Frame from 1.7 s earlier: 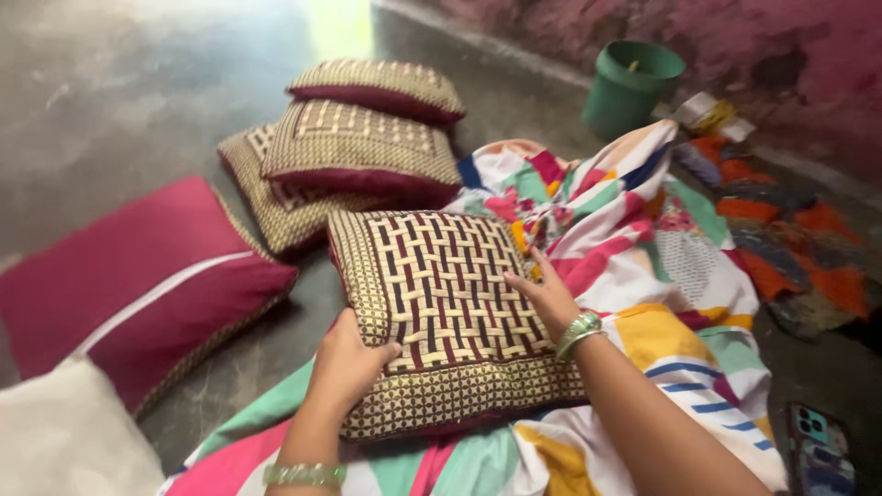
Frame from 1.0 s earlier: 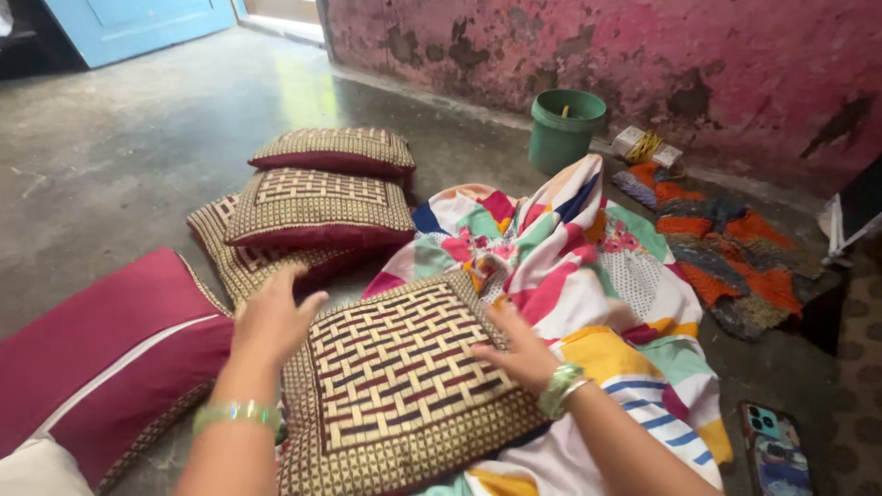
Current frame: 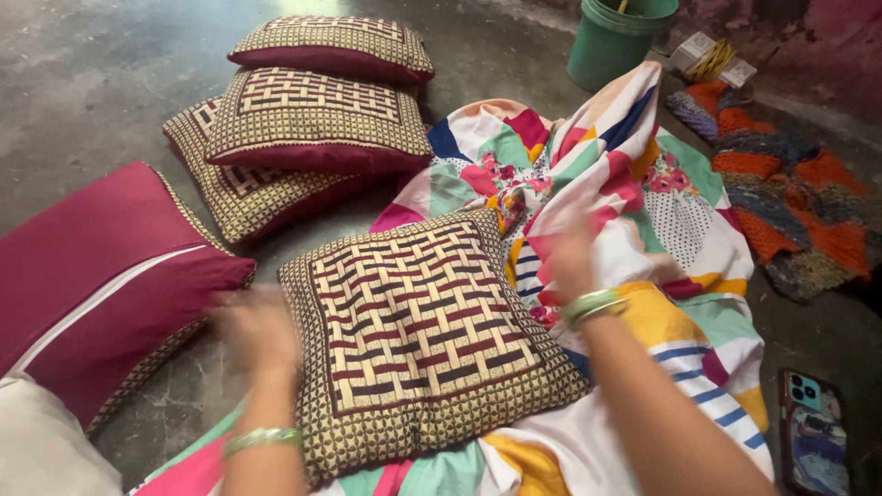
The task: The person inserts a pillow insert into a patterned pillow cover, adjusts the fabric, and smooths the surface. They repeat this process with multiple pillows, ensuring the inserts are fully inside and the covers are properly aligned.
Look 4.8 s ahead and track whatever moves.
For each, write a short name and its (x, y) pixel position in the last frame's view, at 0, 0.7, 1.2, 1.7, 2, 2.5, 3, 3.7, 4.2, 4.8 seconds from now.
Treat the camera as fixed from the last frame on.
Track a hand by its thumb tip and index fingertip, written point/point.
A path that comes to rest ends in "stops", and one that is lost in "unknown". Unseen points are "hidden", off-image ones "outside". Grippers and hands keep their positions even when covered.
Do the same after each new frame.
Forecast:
woven-pattern cushion with maroon back: (418, 335) (409, 333) (426, 346) (415, 358) (444, 341) (425, 332) (436, 335) (436, 335) (436, 335) (402, 366)
left hand: (292, 289)/(244, 295) (395, 319)/(362, 278) (275, 209)/(164, 147) (467, 310)/(435, 277) (503, 225)/(455, 180) (508, 272)/(485, 246) (513, 189)/(484, 136) (475, 153)/(423, 98) (456, 229)/(414, 188) (397, 305)/(362, 280)
right hand: (524, 232)/(541, 209) (435, 311)/(436, 265) (516, 222)/(536, 174) (582, 240)/(567, 232) (609, 231)/(589, 225) (601, 226)/(573, 225) (590, 225)/(559, 227) (566, 229)/(543, 230) (552, 217)/(557, 183) (423, 320)/(425, 273)

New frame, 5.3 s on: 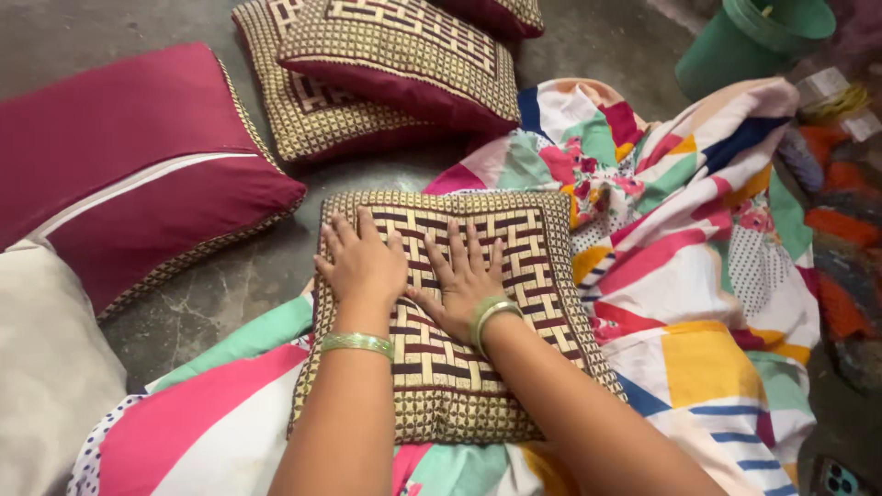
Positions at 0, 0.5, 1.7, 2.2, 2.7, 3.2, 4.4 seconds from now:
woven-pattern cushion with maroon back: (448, 310) (454, 295) (580, 370) (576, 370) (554, 368) (550, 399) (524, 396)
left hand: (395, 234)/(356, 207) (410, 291)/(358, 247) (382, 236)/(370, 212) (398, 197)/(368, 183) (502, 259)/(471, 253) (482, 267)/(456, 248) (386, 378)/(387, 390)
right hand: (406, 290)/(427, 232) (476, 302)/(498, 252) (751, 254)/(756, 232) (524, 336)/(580, 217) (562, 301)/(603, 251) (580, 316)/(586, 283) (676, 401)/(646, 391)

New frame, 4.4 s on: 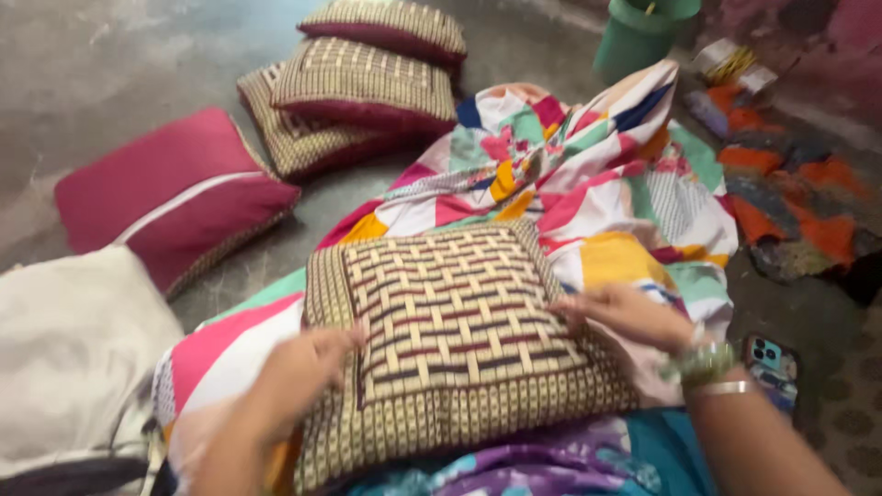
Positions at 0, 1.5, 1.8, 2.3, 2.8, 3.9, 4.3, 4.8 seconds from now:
woven-pattern cushion with maroon back: (455, 328) (456, 321) (450, 189) (451, 269) (464, 301) (460, 350) (462, 350) (468, 369)
left hand: (346, 334)/(354, 352) (368, 274)/(288, 230) (319, 203)/(260, 165) (304, 253)/(267, 221) (455, 284)/(412, 279) (449, 329)/(410, 286) (457, 339)/(418, 300) (427, 441)/(381, 342)
right hand: (576, 311)/(562, 316) (522, 228)/(521, 213) (655, 130)/(608, 112) (613, 198)/(623, 173) (484, 277)/(490, 229) (457, 324)/(467, 272) (458, 336)/(454, 290) (546, 419)/(501, 306)

